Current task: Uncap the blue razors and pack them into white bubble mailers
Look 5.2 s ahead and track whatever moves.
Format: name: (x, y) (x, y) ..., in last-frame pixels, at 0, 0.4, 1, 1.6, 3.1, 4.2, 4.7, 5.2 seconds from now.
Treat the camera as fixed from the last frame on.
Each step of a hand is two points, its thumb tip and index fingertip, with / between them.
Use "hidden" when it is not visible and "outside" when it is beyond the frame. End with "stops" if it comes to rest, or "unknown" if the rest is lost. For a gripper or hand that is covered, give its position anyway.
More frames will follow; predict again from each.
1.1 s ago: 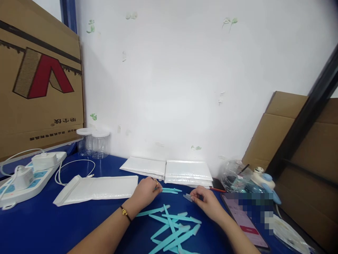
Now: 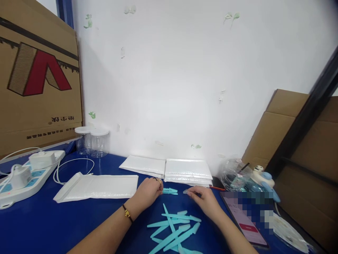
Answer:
blue razor: (181, 217) (178, 216) (174, 201) (166, 192) hidden hidden hidden hidden
blue razor: hidden hidden hidden hidden hidden (173, 216) (164, 197) hidden
blue razor: hidden hidden hidden hidden (186, 245) (186, 245) (186, 245) (179, 220)
clear razor cap: hidden hidden hidden hidden hidden (186, 219) (188, 202) hidden
clear razor cap: hidden hidden hidden hidden hidden hidden (199, 233) (193, 225)
left hand: (161, 192)/(161, 194) (168, 205)/(169, 201) (167, 202)/(166, 201) (169, 208)/(167, 204) (168, 219)/(166, 218) (171, 225)/(167, 222) (166, 205)/(166, 197) (169, 221)/(170, 217)
right hand: (187, 193)/(185, 195) (185, 210)/(184, 209) (186, 202)/(187, 204) (198, 229)/(197, 223) (186, 220)/(185, 218) (185, 223)/(188, 222) (201, 231)/(196, 221) (197, 229)/(194, 228)

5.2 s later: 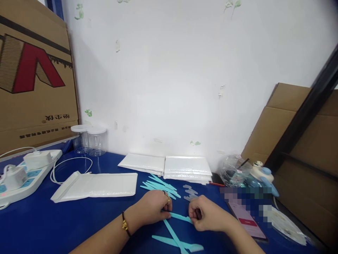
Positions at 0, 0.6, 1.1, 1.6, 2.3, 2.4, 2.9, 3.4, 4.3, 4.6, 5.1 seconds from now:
blue razor: (178, 217) (165, 195) hidden hidden hidden hidden hidden hidden hidden hidden hidden
blue razor: (174, 236) (174, 236) (178, 209) (165, 189) hidden hidden hidden hidden hidden hidden hidden
blue razor: (177, 243) (177, 243) (177, 243) (177, 243) (177, 207) (175, 203) (174, 212) (189, 247) stops
clear razor cap: (193, 221) (188, 198) hidden hidden hidden hidden hidden hidden hidden hidden hidden
clear razor cap: hidden hidden (190, 213) (193, 197) hidden hidden hidden hidden hidden hidden hidden
clear razor cap: (197, 248) (197, 248) (197, 248) (197, 248) (189, 210) (191, 203) (193, 205) hidden hidden hidden hidden
left hand: (169, 217)/(170, 214) (163, 203)/(166, 195) (167, 206)/(167, 205) (158, 188)/(158, 188) (170, 209)/(167, 208) (166, 205)/(164, 205) (172, 201)/(174, 183) (184, 215)/(179, 187) (169, 196)/(169, 193) (166, 192)/(166, 192) (165, 193)/(165, 193)
right hand: (197, 225)/(194, 224) (194, 198)/(193, 200) (189, 206)/(188, 211) (194, 195)/(194, 199) (191, 210)/(192, 211) (196, 205)/(196, 205) (202, 186)/(198, 188) (201, 189)/(196, 191) (198, 193)/(194, 195) (198, 192)/(194, 191) (192, 197)/(186, 190)

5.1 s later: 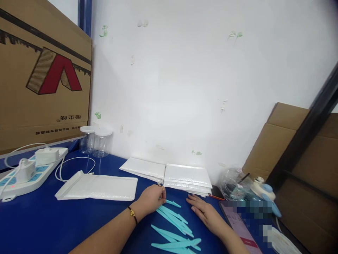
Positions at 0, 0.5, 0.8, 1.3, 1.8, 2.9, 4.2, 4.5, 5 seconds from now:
blue razor: (170, 202) (172, 202) (173, 202) (174, 202) (172, 197) (174, 195) stops
blue razor: hidden hidden hidden hidden hidden hidden (175, 220) (175, 216) (178, 194)
clear razor cap: hidden hidden hidden hidden hidden hidden hidden (207, 214) (196, 196)
left hand: (164, 201)/(164, 201) (165, 202)/(165, 201) (167, 201)/(166, 201) (167, 201)/(167, 201) (170, 200)/(171, 195) (166, 204)/(166, 204) (171, 218)/(170, 211) (169, 217)/(169, 213) (174, 196)/(168, 201)
right hand: (192, 208)/(185, 200) (193, 205)/(191, 207) (188, 205)/(185, 207) (188, 205)/(185, 208) (190, 201)/(186, 202) (190, 212)/(187, 212) (208, 210)/(206, 211) (209, 216)/(207, 215) (201, 199)/(200, 200)

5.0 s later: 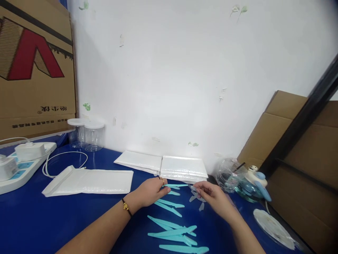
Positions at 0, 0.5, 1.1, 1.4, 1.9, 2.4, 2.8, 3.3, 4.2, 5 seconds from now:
blue razor: (174, 186) (174, 187) (167, 189) hidden hidden hidden hidden hidden hidden hidden
blue razor: (169, 203) (169, 203) (169, 203) (170, 204) (172, 186) (174, 188) (175, 191) (168, 189) hidden hidden
blue razor: (170, 209) (170, 209) (170, 209) (170, 209) (170, 209) (170, 209) (170, 209) (170, 209) (175, 189) hidden
clear razor cap: hidden hidden hidden (199, 207) (191, 190) (190, 189) (187, 192) hidden hidden hidden
clear razor cap: hidden hidden hidden hidden hidden hidden hidden (191, 199) (185, 187) hidden
left hand: (169, 187)/(164, 193) (170, 189)/(162, 197) (164, 194)/(165, 185) (167, 205)/(166, 202) (169, 189)/(166, 194) (171, 194)/(163, 194) (173, 198)/(166, 197) (167, 202)/(167, 188) (170, 191)/(168, 191) (172, 217)/(171, 208)
right hand: (197, 189)/(195, 190) (194, 191)/(191, 191) (208, 203)/(203, 202) (204, 208)/(201, 208) (196, 192)/(195, 195) (195, 192)/(194, 192) (189, 195)/(188, 194) (196, 199)/(191, 198) (189, 188)/(191, 189) (207, 201)/(205, 200)

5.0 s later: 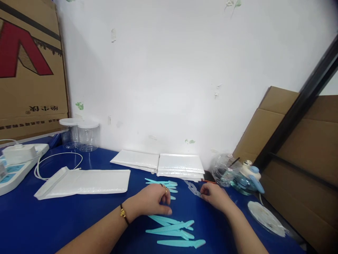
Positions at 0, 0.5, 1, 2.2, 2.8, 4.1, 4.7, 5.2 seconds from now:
blue razor: (171, 228) (174, 210) (175, 191) hidden hidden hidden hidden hidden
blue razor: (168, 220) hidden hidden (175, 194) (175, 183) hidden hidden hidden
blue razor: hidden (172, 222) (172, 222) (172, 222) (172, 222) (173, 221) (172, 190) (169, 189)
clear razor cap: (200, 195) (194, 188) (189, 192) hidden hidden hidden hidden hidden
clear razor cap: hidden hidden hidden hidden hidden (194, 192) (187, 189) hidden
left hand: (169, 213)/(168, 204) (169, 210)/(167, 210) (168, 192)/(165, 193) (166, 193)/(165, 198) (168, 187)/(157, 192) (165, 219)/(167, 213) (165, 190)/(162, 191) (162, 190)/(161, 190)
right hand: (204, 196)/(202, 196) (194, 190)/(197, 191) (191, 192)/(192, 194) (193, 184)/(194, 186) (197, 182)/(194, 181) (197, 192)/(196, 193) (190, 190)/(192, 192) (194, 183)/(193, 184)

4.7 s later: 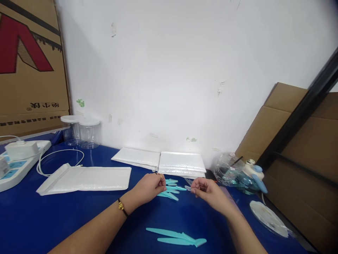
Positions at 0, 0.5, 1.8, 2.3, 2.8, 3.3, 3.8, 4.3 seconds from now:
blue razor: (170, 234) (170, 234) (176, 191) (169, 194) hidden hidden hidden hidden
blue razor: (181, 241) (181, 241) (181, 241) (181, 241) (183, 230) (177, 203) (178, 198) (166, 197)
clear razor cap: hidden hidden hidden (188, 181) (189, 184) (195, 195) (191, 196) hidden
clear razor cap: hidden (194, 183) (187, 192) hidden hidden hidden hidden hidden
left hand: (165, 188)/(163, 189) (163, 188)/(162, 188) (166, 193)/(165, 194) (170, 204)/(171, 194) (174, 233)/(174, 223) (164, 205)/(166, 207) (166, 201)/(169, 203) (164, 205)/(164, 176)
right hand: (191, 189)/(193, 191) (196, 182)/(194, 182) (187, 194)/(187, 195) (192, 183)/(189, 182) (193, 187)/(191, 189) (196, 194)/(196, 196) (192, 198)/(191, 198) (177, 200)/(175, 192)

